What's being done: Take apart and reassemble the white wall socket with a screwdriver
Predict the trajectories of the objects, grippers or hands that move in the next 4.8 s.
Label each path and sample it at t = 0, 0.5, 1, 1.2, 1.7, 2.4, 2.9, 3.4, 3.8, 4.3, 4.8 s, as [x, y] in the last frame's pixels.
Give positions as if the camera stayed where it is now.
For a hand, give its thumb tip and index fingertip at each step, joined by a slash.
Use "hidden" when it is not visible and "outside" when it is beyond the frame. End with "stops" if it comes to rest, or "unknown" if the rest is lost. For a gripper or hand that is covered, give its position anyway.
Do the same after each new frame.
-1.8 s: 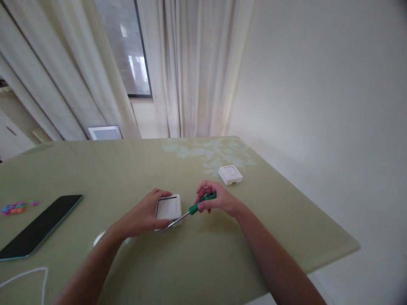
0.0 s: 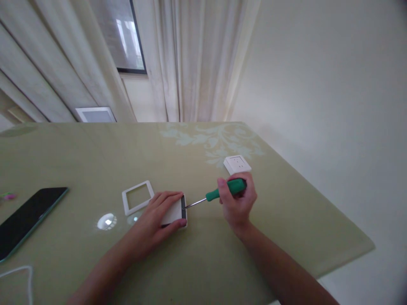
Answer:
green-handled screwdriver: [210, 197] [211, 189] [208, 192] [206, 190] [209, 186] [197, 206] [205, 187] stops
white rocker plate: [177, 210] [177, 210] [177, 210] [170, 208] [138, 191] [133, 190] [133, 190] [133, 190] hidden hidden hidden
white rocker plate: [166, 215] [166, 215] [166, 215] [166, 215] [166, 215] [166, 215] [153, 207] [126, 192] [130, 192] stops
left hand: [184, 218]/[185, 196] [184, 217]/[184, 196] [181, 211]/[179, 193] [178, 208]/[177, 192] [150, 191]/[145, 181] [182, 213]/[179, 193] [172, 201]/[167, 191] [141, 187]/[135, 179] [142, 193]/[136, 182] stops
right hand: [218, 179]/[229, 183] [221, 171]/[225, 177] [223, 175]/[226, 179] [216, 172]/[221, 179] [220, 169]/[224, 174] [202, 200]/[211, 193] [215, 169]/[219, 175] stops

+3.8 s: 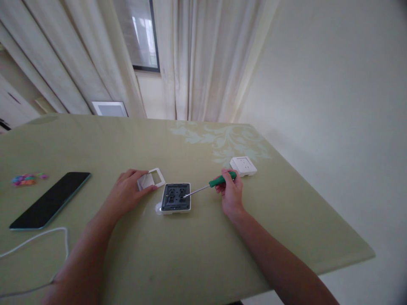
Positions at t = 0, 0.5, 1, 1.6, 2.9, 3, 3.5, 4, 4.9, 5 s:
green-handled screwdriver: [212, 184] [212, 185] [212, 185] [212, 184] [213, 183] [216, 181] [195, 174] stops
white rocker plate: [146, 181] [146, 182] [146, 180] [147, 191] [137, 204] stops
left hand: [154, 184]/[148, 174] [155, 185]/[148, 174] [155, 185]/[149, 173] [158, 199]/[157, 181] [155, 186]/[155, 180] [165, 189]/[165, 177] [189, 211]/[186, 187] stops
right hand: [222, 168]/[225, 173] [222, 169]/[225, 173] [222, 169]/[225, 173] [221, 169]/[224, 174] [226, 167]/[228, 171] [231, 165]/[233, 169] [190, 158]/[195, 158] stops

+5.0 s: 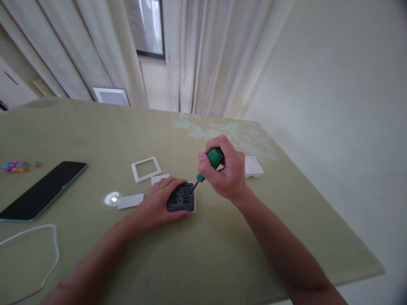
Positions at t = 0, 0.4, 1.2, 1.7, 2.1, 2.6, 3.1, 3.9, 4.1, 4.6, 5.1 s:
green-handled screwdriver: [203, 174] [202, 175] [203, 175] [200, 177] [200, 176] [199, 180] [196, 183] [197, 180] [203, 178] [198, 180] [204, 180]
white rocker plate: [131, 201] [131, 201] [145, 186] [138, 180] stops
left hand: [190, 212]/[188, 184] [188, 211]/[187, 182] [162, 189]/[162, 182] [179, 190]/[180, 177] [192, 213]/[190, 184] [192, 210]/[191, 184] [192, 210]/[191, 183] [186, 212]/[186, 186] [187, 212]/[187, 186] [186, 212]/[187, 186] [186, 215]/[186, 187]
right hand: [199, 156]/[205, 157] [200, 156]/[205, 157] [199, 158]/[205, 158] [196, 161]/[201, 162] [195, 161]/[201, 161] [188, 166]/[200, 169] [185, 176]/[193, 174] [192, 172]/[191, 170] [193, 166]/[197, 166] [194, 173]/[193, 171] [199, 160]/[208, 165]

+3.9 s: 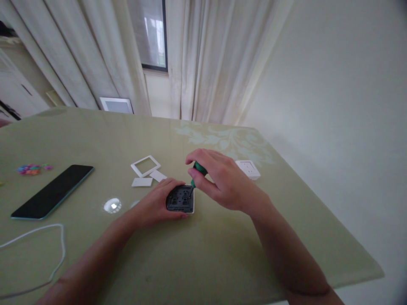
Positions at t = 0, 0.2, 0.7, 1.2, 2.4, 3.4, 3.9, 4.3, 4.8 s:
green-handled screwdriver: [195, 178] [200, 177] [196, 178] [202, 178] [187, 185] stops
white socket back box: [180, 202] [180, 202] [180, 202] [183, 202] [191, 206] stops
dark socket mechanism plate: [180, 199] [180, 199] [180, 199] [182, 199] [190, 205] stops
left hand: [186, 212]/[186, 187] [187, 213]/[187, 188] [186, 212]/[187, 187] [186, 215]/[186, 189] [193, 220]/[197, 194] unknown
right hand: [190, 171]/[190, 169] [192, 166]/[195, 167] [192, 172]/[192, 171] [197, 160]/[205, 165] [179, 189]/[183, 187] [182, 185]/[183, 179] [181, 184]/[181, 179] [180, 181]/[183, 178] [181, 177]/[186, 176]

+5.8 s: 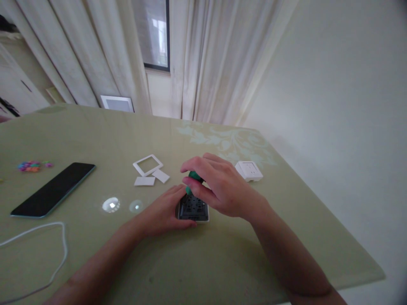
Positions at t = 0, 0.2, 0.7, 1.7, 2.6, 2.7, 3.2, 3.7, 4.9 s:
green-handled screwdriver: [191, 185] [192, 182] [195, 181] [200, 181] [190, 178] [189, 179] [193, 177] [193, 177] [205, 168]
white socket back box: [193, 209] [193, 209] [193, 209] [193, 209] [193, 209] [193, 209] [193, 209] [193, 209] [187, 203]
dark socket mechanism plate: [193, 207] [193, 207] [193, 207] [193, 207] [193, 207] [193, 207] [193, 207] [193, 207] [186, 199]
left hand: [193, 220]/[196, 197] [194, 221]/[196, 195] [194, 221]/[197, 196] [194, 220]/[197, 194] [192, 195]/[187, 193] [190, 195]/[188, 196] [191, 192]/[188, 192] [192, 192]/[190, 189] [191, 210]/[190, 187]
right hand: [185, 180]/[182, 174] [187, 175]/[189, 166] [189, 173]/[188, 163] [192, 174]/[194, 171] [185, 178]/[175, 155] [183, 178]/[174, 155] [183, 174]/[181, 147] [185, 174]/[182, 147] [194, 164]/[197, 147]

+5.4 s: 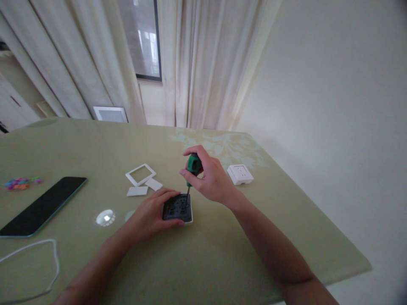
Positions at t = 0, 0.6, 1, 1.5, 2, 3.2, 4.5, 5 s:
green-handled screwdriver: [191, 175] [189, 177] [182, 184] [185, 180] [183, 180] [193, 176] [217, 191] [219, 190]
white socket back box: [178, 210] [175, 211] [177, 214] [177, 214] [177, 214] [177, 212] [176, 218] [173, 224]
dark socket mechanism plate: [177, 208] [174, 208] [177, 210] [177, 210] [177, 210] [176, 208] [175, 215] [172, 201]
left hand: [182, 219]/[182, 194] [177, 220]/[180, 194] [177, 203]/[183, 189] [187, 196]/[189, 196] [189, 199]/[187, 191] [183, 222]/[183, 191] [178, 230]/[178, 205] [174, 209]/[174, 189]
right hand: [183, 172]/[185, 157] [184, 178]/[179, 163] [175, 184]/[169, 171] [177, 177]/[178, 165] [176, 177]/[176, 154] [182, 165]/[186, 147] [227, 175]/[229, 177] [229, 175]/[231, 177]

